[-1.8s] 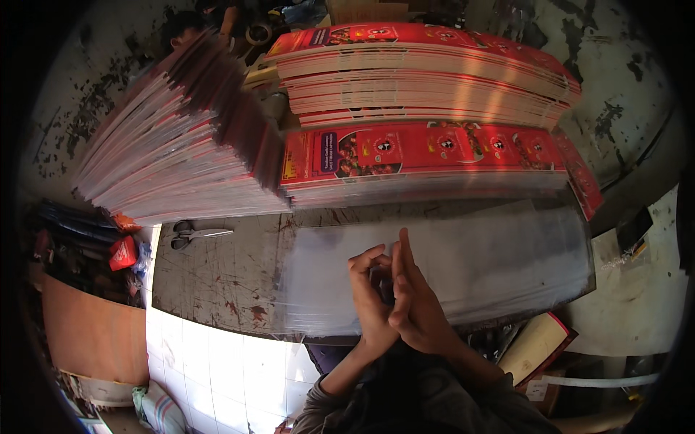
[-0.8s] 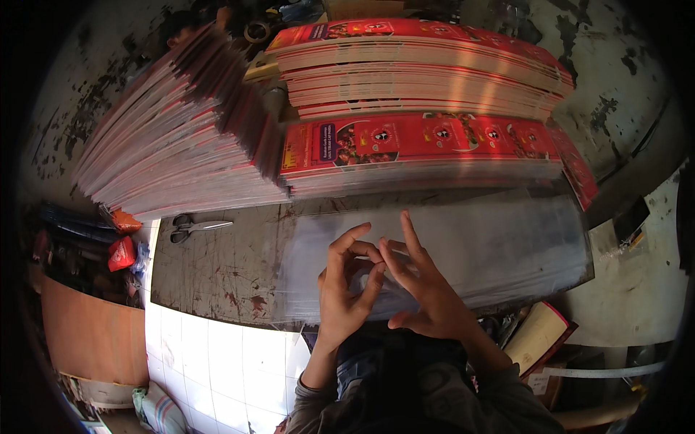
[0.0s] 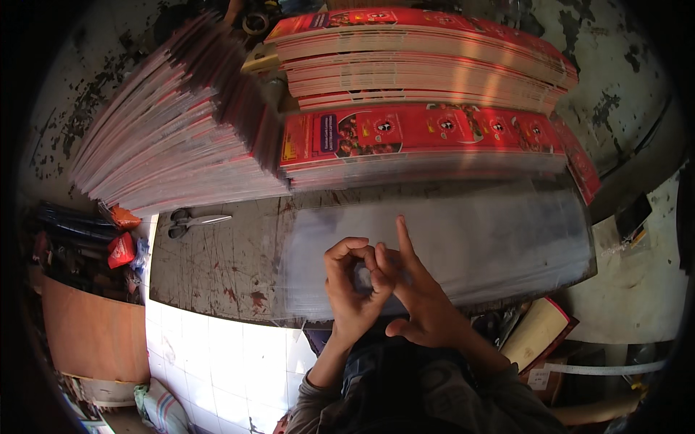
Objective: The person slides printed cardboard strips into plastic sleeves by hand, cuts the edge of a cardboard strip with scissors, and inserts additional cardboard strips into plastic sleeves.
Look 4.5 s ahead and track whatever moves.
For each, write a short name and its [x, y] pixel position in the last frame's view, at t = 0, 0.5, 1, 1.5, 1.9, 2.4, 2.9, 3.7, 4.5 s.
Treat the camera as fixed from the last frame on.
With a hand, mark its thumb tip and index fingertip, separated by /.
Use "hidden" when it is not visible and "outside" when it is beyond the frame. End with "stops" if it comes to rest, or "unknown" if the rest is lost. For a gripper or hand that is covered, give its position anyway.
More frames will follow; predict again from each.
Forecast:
left hand: [384, 265]/[359, 240] [396, 273]/[377, 252] [394, 268]/[372, 255] [385, 263]/[375, 254] [382, 267]/[364, 243] [376, 264]/[360, 246] [367, 267]/[353, 246] [330, 244]/[303, 226] [348, 265]/[314, 224]
right hand: [381, 339]/[379, 248] [495, 290]/[398, 234] [478, 299]/[394, 238] [435, 327]/[391, 244] [393, 346]/[388, 246] [378, 342]/[386, 246] [480, 302]/[390, 246] [348, 321]/[337, 231] [451, 23]/[461, 15]

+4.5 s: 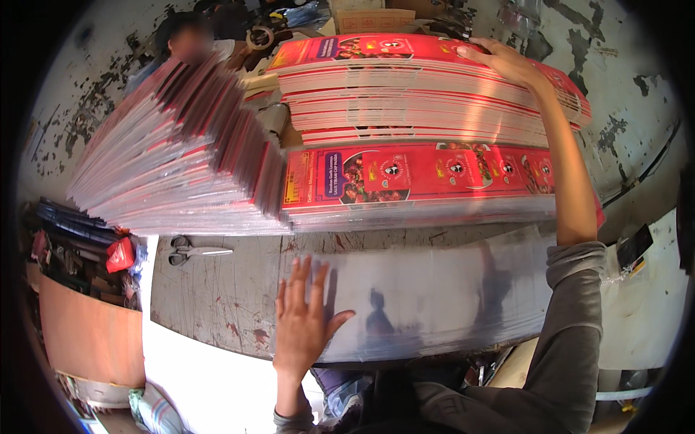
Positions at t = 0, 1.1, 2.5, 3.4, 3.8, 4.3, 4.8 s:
red printed cardboard strip: [440, 50] [443, 48] [251, 180] [435, 235] [428, 231] [432, 230] [423, 235]
clear plastic sleeve: [434, 298] [442, 307] [439, 317] [412, 300] [403, 297] [401, 296] [407, 286]
left hand: [348, 310]/[315, 270] [344, 283]/[344, 274] [354, 291]/[358, 278] [291, 261]/[284, 244] [285, 256]/[277, 239] [288, 252]/[288, 239] [289, 249]/[300, 241]
right hand: [463, 52]/[474, 41] [468, 61]/[483, 43] [301, 150]/[329, 128] [498, 213]/[505, 204] [487, 213]/[509, 199] [493, 213]/[515, 202] [485, 217]/[509, 203]

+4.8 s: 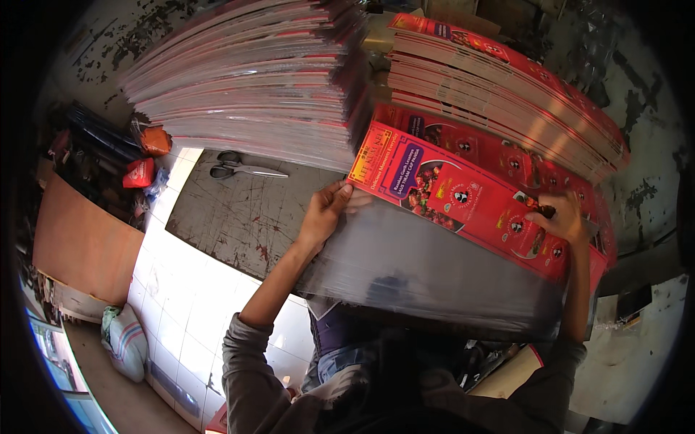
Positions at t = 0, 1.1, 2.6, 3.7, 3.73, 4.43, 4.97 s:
red printed cardboard strip: [485, 203] [483, 228] [472, 248] [494, 245] [495, 245] [487, 250] [478, 264]
clear plastic sleeve: [456, 247] [472, 236] [460, 250] [493, 247] [494, 247] [487, 250] [479, 262]
left hand: [352, 185]/[361, 184] [348, 190]/[357, 186] [341, 190]/[332, 164] [392, 217]/[402, 177] [392, 216]/[402, 177] [384, 213]/[386, 182] [386, 202]/[374, 200]
right hand: [527, 214]/[550, 210] [457, 213]/[465, 177] [355, 212]/[337, 181] [552, 260]/[567, 245] [552, 260]/[567, 246] [554, 260]/[570, 251] [554, 256]/[571, 254]

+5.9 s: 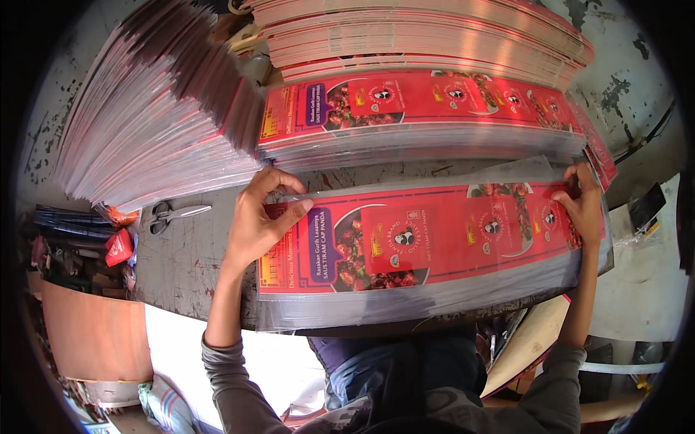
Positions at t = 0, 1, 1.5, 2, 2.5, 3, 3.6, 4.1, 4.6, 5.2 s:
red printed cardboard strip: [440, 233] [441, 229] [441, 229] [440, 228] [440, 229] [443, 239] [454, 124] [424, 109] [431, 102] [427, 99]
clear plastic sleeve: [440, 230] [441, 225] [441, 226] [439, 225] [439, 226] [443, 236] [454, 124] [424, 109] [431, 102] [427, 99]
left hand: [306, 203]/[297, 195] [309, 210]/[301, 186] [302, 198]/[291, 195] [299, 194]/[287, 193] [296, 195]/[287, 194] [293, 197]/[285, 195] [257, 186]/[230, 165] [272, 173]/[279, 146] stops
right hand: [548, 195]/[572, 183] [558, 184]/[577, 191] [559, 186]/[576, 191] [560, 182]/[572, 188] [560, 183]/[573, 189] [566, 173]/[574, 182] [593, 105]/[590, 114] [412, 143]/[418, 105] [402, 135]/[407, 92] [399, 134]/[408, 92]

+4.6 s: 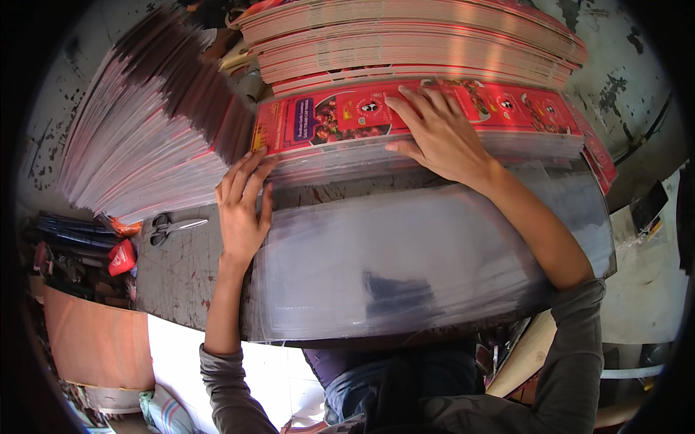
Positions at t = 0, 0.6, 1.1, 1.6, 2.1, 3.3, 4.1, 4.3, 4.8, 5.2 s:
red printed cardboard strip: outside outside outside outside outside outside [423, 25] [491, 227] [426, 356] [321, 249]
right hand: [392, 144]/[396, 100] [389, 143]/[397, 100] [392, 139]/[400, 99] [468, 2]/outside [478, 7]/outside [469, 6]/outside outside [587, 105]/[595, 111] [443, 362]/[473, 338] [413, 363]/[409, 326]

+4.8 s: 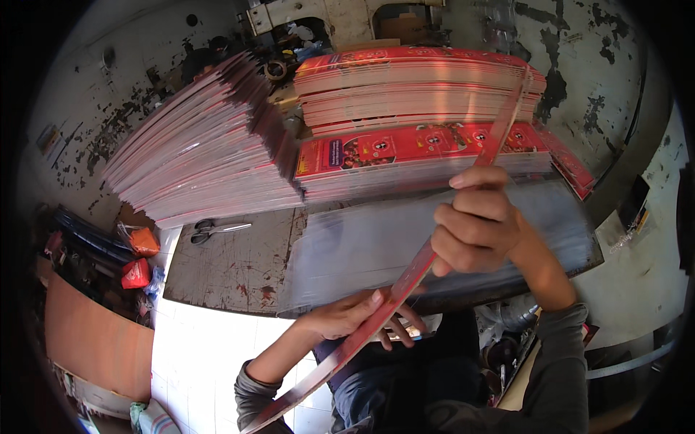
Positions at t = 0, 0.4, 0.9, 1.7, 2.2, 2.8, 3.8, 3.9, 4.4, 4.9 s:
red printed cardboard strip: [418, 269] [353, 208] [367, 213] [370, 212] [372, 211] [380, 211] [394, 210] [393, 212] [379, 221] [386, 230]
black-handled scissors: [215, 229] [215, 229] [215, 229] [215, 229] [215, 229] [215, 229] [197, 262] [170, 237] [366, 298] [384, 292]
left hand: [377, 286]/[413, 293] [339, 221]/[348, 212] [351, 236]/[349, 221] [354, 246]/[349, 231] [352, 247]/[349, 234] [337, 252]/[352, 229] [217, 233]/[213, 225] [190, 243]/[186, 236] [328, 238]/[345, 234] [358, 237]/[363, 229]
right hand: [425, 250]/[438, 228] [410, 278]/[406, 251] [426, 298]/[425, 291] [431, 296]/[426, 290] [432, 295]/[428, 290] [430, 289]/[430, 280] [422, 292]/[428, 273] [420, 293]/[426, 274] [424, 292]/[421, 265] [398, 339]/[393, 294]

